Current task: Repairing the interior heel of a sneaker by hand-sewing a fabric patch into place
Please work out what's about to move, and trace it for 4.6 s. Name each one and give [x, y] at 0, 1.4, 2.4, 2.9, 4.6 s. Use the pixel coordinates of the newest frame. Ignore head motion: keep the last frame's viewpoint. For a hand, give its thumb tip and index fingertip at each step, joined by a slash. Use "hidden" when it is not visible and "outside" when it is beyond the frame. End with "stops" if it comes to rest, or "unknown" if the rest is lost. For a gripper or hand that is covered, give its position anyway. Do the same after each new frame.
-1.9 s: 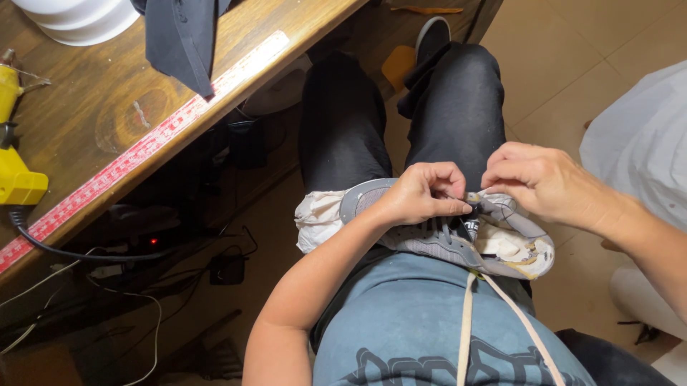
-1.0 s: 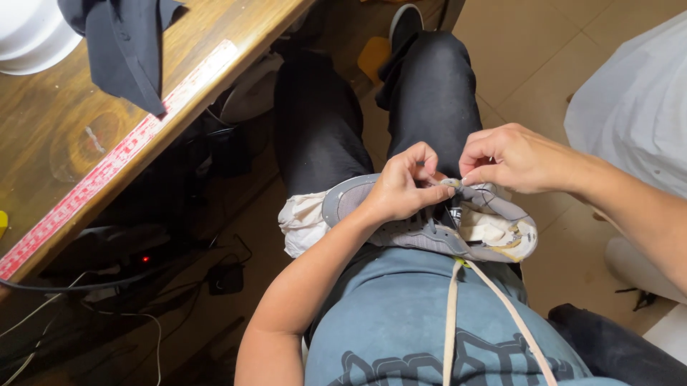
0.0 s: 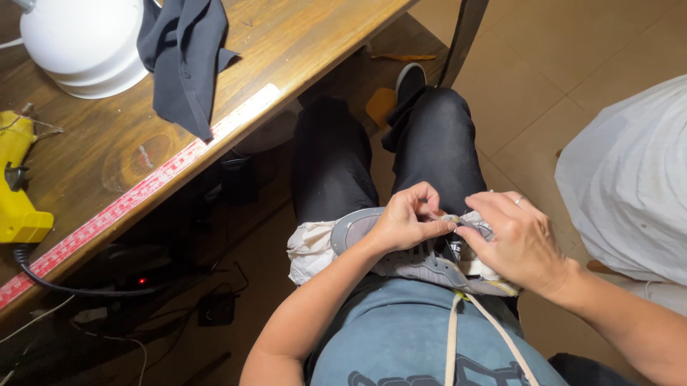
left hand: [455, 229]/[438, 213] [448, 232]/[443, 213] [450, 234]/[438, 217] [450, 235]/[440, 215] [466, 261]/[430, 258]
right hand: [462, 228]/[465, 210] [448, 245]/[451, 243] [450, 235]/[443, 228] [466, 233]/[460, 233] [536, 221]/[511, 223]

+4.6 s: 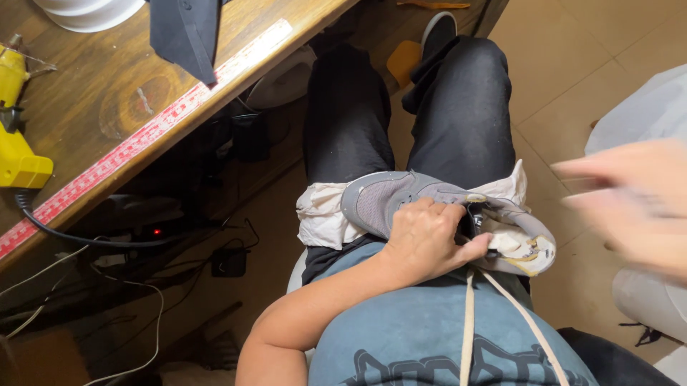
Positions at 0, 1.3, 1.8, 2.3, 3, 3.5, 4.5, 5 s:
sewing needle with thread: hidden [483, 162] hidden hidden [491, 175] stops
left hand: [488, 236]/[448, 230] [470, 194]/[468, 190] [472, 184]/[468, 188] [473, 184]/[471, 185] [473, 183]/[469, 189] [472, 183]/[468, 189] [471, 186]/[476, 185] [475, 187]/[478, 187]
right hand: [575, 198]/[543, 198] [475, 189]/[474, 188] unknown

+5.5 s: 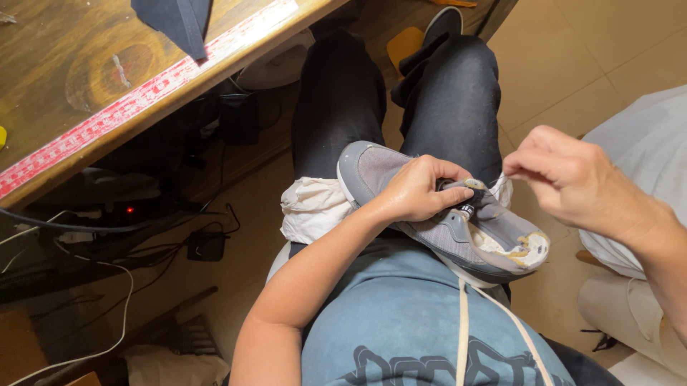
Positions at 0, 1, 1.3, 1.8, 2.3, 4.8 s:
sewing needle with thread: [501, 177] [485, 186] [482, 183] hidden hidden hidden
right hand: [525, 169]/[508, 174] [491, 179]/[488, 184] [489, 180]/[488, 177] [486, 198]/[491, 177] [482, 190]/[497, 176] [642, 189]/[602, 180]

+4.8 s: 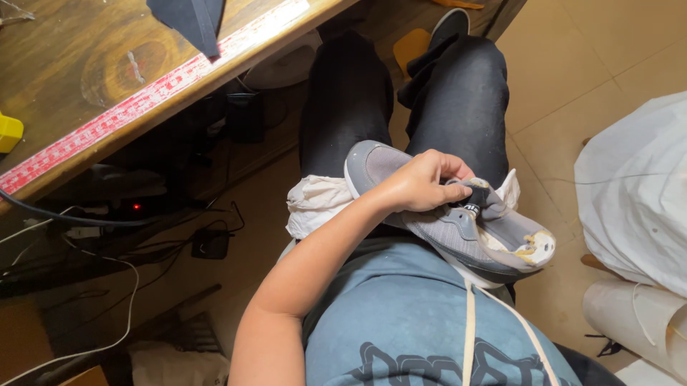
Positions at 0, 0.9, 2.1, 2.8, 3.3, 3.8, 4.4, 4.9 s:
sewing needle with thread: hidden [485, 183] hidden hidden hidden [511, 184] hidden hidden
left hand: [468, 191]/[473, 189] [469, 191]/[476, 193] [470, 191]/[474, 197] [476, 191]/[480, 191] [470, 192]/[478, 189] [468, 194]/[464, 193] [499, 220]/[461, 203] [469, 192]/[457, 200]
right hand: [648, 191]/[608, 181] [512, 173]/[494, 180] [497, 194]/[483, 196] [480, 201]/[459, 206] [583, 188]/[571, 201] [542, 178]/[524, 182] [506, 192]/[506, 191] [487, 190]/[492, 187]

